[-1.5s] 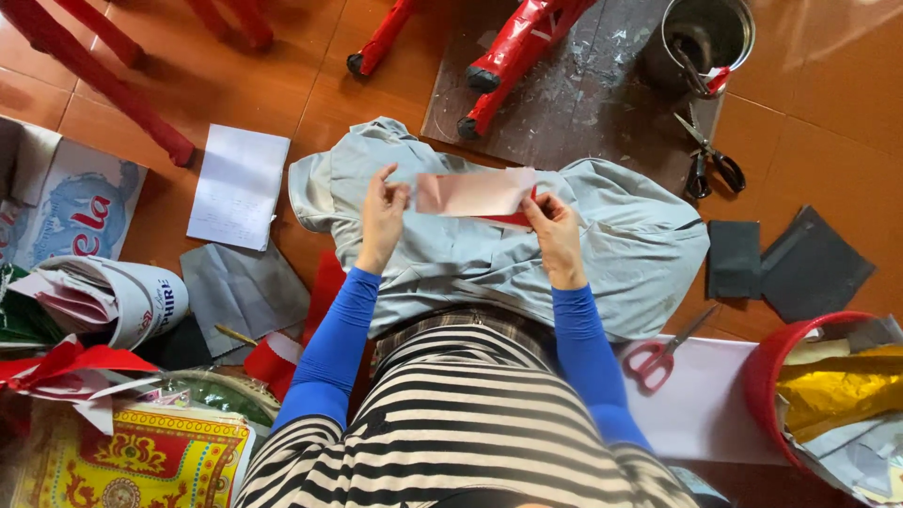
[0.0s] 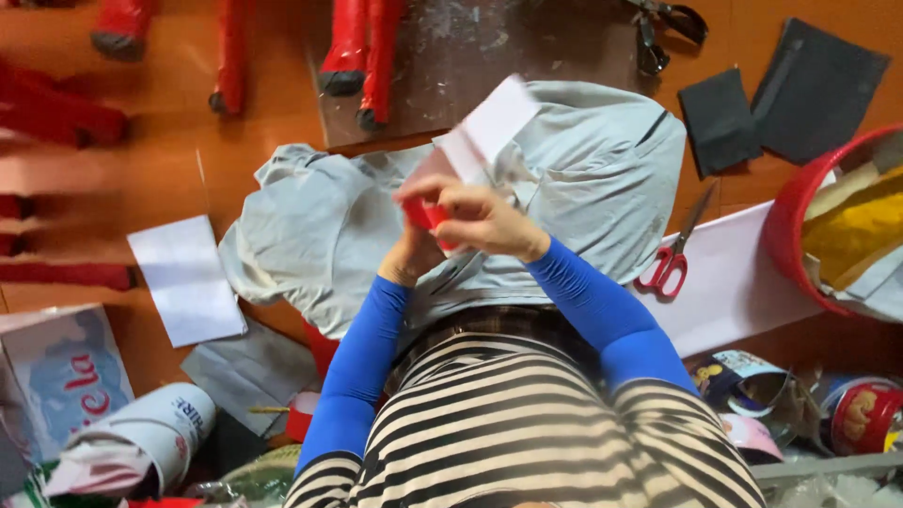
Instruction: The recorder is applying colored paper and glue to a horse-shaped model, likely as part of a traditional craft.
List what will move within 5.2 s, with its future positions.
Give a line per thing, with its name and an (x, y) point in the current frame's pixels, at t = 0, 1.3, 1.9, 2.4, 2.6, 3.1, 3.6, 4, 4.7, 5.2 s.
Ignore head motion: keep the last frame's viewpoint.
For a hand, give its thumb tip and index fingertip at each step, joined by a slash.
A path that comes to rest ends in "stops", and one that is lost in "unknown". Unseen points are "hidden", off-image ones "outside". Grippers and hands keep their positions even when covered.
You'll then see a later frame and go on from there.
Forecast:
red paper strip with zigzag edge: (430, 209) (389, 185) (398, 232) (403, 235) (407, 234) (426, 237) (435, 201) (404, 185) (303, 176) (305, 179)
red and white paper offcut: hidden hidden (459, 152) (500, 138) (489, 141) (465, 56) stops
red-handled scissors: (674, 254) (573, 227) (464, 253) (470, 254) (471, 252) (463, 208) (520, 153) (482, 178) (430, 252) (426, 248)
left hand: (408, 199)/(468, 195) (382, 177)/(390, 162) (400, 217)/(401, 215) (405, 219)/(399, 225) (406, 220)/(405, 219) (426, 216)/(432, 212) (389, 229)/(387, 226) (383, 189)/(382, 185) (309, 173)/(301, 162) (317, 180)/(310, 169)
right hand: (440, 228)/(460, 228) (564, 241)/(563, 216) (469, 282)/(456, 254) (473, 275)/(464, 255) (472, 272)/(469, 255) (456, 235)/(451, 206) (495, 182)/(504, 158) (461, 204)/(463, 177) (436, 269)/(421, 250) (431, 265)/(426, 250)

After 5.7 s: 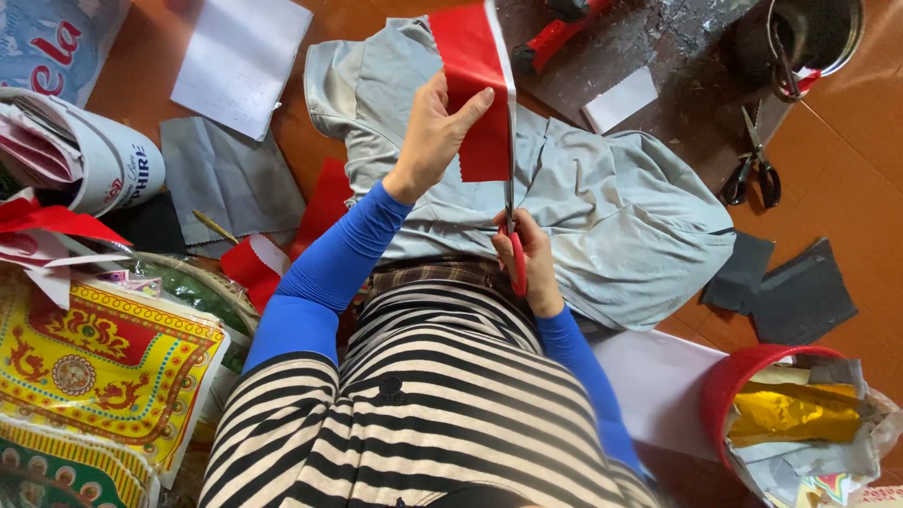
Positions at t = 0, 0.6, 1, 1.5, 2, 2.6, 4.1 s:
red paper strip with zigzag edge: (478, 82) (480, 86) (488, 100) (503, 111) (514, 122) (519, 137) (497, 102)
red-handled scissors: (512, 223) (514, 219) (518, 217) (524, 215) (530, 215) (535, 214) (705, 140)
left hand: (490, 93)/(490, 76) (488, 95)/(490, 77) (496, 107)/(498, 92) (508, 129)/(513, 116) (516, 145)/(520, 133) (522, 159)/(524, 150) (503, 108)/(509, 96)
right hand: (492, 234)/(495, 225) (493, 234)/(496, 224) (499, 231)/(499, 221) (505, 227)/(504, 221) (512, 223)/(511, 218) (517, 221)/(515, 216) (692, 141)/(716, 137)

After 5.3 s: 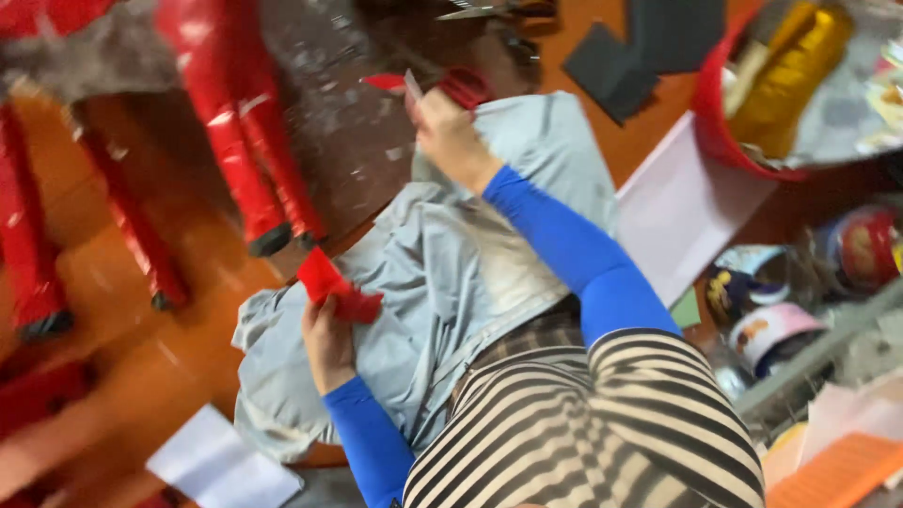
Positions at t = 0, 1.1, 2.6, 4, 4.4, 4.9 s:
red paper strip with zigzag edge: (336, 286) (420, 204) (376, 166) (364, 160) stops
red and white paper offcut: (399, 87) (795, 106) stops
glue brush: (389, 17) (389, 17) (409, 130) (393, 202) (413, 228) (415, 225)
left hand: (331, 295)/(330, 279) (412, 223)/(415, 211) (379, 192)/(375, 186) (377, 226)/(369, 195) (382, 229)/(376, 189) (392, 217)/(379, 191)
right hand: (431, 126)/(427, 118) (396, 170)/(396, 163) (468, 145)/(456, 142) (453, 215)/(430, 200) (483, 240)/(455, 228) (477, 236)/(455, 222)

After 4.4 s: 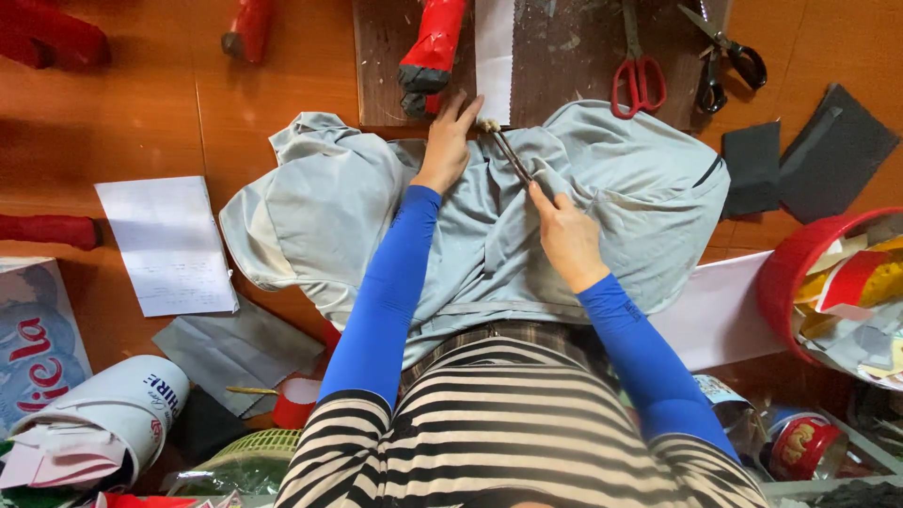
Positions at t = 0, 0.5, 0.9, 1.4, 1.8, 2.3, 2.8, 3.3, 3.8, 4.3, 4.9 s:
glue brush: (512, 158) (515, 156) (507, 103) (507, 35) (505, 39) (513, 49) (512, 40) (516, 43) (521, 133) (529, 158) outside
left hand: (454, 138)/(479, 96) (471, 133)/(479, 99) (484, 144)/(481, 110) (485, 143)/(482, 108) (486, 143)/(483, 111) (487, 147)/(484, 112) (488, 145)/(484, 111) (488, 146)/(485, 111) (477, 142)/(480, 112) (478, 150)/(480, 114) (477, 138)/(481, 114)
right hand: (549, 213)/(533, 185) (547, 207)/(537, 180) (539, 154)/(535, 122) (536, 103)/(529, 62) (536, 108)/(523, 67) (539, 103)/(539, 80) (529, 87)/(534, 65) (534, 88)/(543, 68) (547, 171)/(556, 166) (555, 194)/(561, 191) (622, 21)/(619, 15)

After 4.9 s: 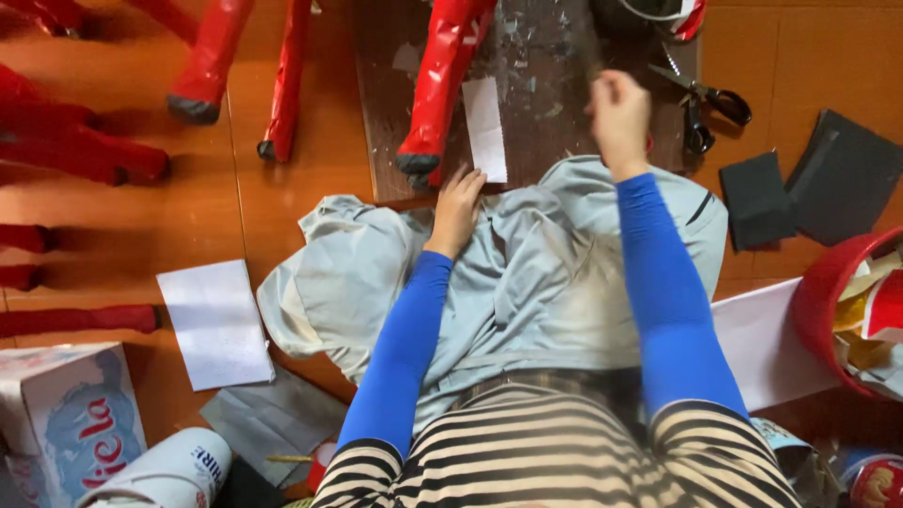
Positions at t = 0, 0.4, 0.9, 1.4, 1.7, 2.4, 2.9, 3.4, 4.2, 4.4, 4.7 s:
red paper strip with zigzag edge: (484, 130) (486, 139) (511, 149) (577, 126) (659, 166) (451, 194) outside outside outside outside outside
glue brush: (590, 54) (653, 44) (631, 19) stops
red paper horse model: (440, 49) (440, 49) (440, 49) (440, 49) (425, 34) outside outside outside outside outside outside
left hand: (484, 195)/(485, 174) (487, 182)/(488, 169) (484, 175)/(484, 167) (417, 119)/(366, 68) (395, 13)/(383, 7) (377, 196)/(360, 155) (352, 182)/(303, 142) outside (363, 1)/outside outside outside
right hand: (599, 81)/(596, 77) (676, 68)/(647, 69) (528, 151)/(518, 141) (630, 146)/(620, 147) (661, 180)/(665, 189) (461, 190)/(462, 173) outside outside outside outside (461, 14)/outside

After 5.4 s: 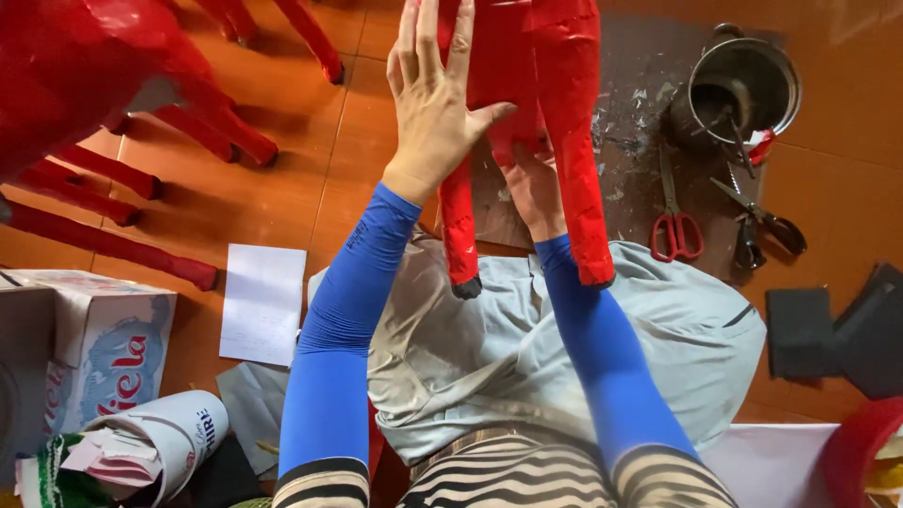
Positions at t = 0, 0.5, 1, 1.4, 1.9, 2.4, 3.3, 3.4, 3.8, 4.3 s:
red paper strip with zigzag edge: (505, 78) (506, 70) (463, 51) (414, 82) (374, 112) (364, 125) (361, 138) (361, 142) (362, 144) (359, 131)
red paper horse model: (519, 56) (519, 56) (457, 45) (376, 103) (345, 141) (338, 148) (343, 156) stops
left hand: (510, 106)/outside (503, 121)/(460, 27) (418, 179)/(456, 169) (385, 208)/(438, 194) (385, 236)/(419, 226) (385, 238)/(421, 204) (388, 244)/(427, 208) (388, 243)/(428, 208) (397, 240)/(433, 215) (386, 240)/(426, 211)
right hand: (517, 149)/(537, 118) (519, 117)/(532, 98) (497, 72)/(502, 53) (425, 88)/(417, 83) (381, 94)/(380, 99) (369, 103)/(367, 108) (364, 126)/(359, 114) (364, 129)/(357, 116) (360, 122)/(358, 107) (370, 143)/(362, 126)

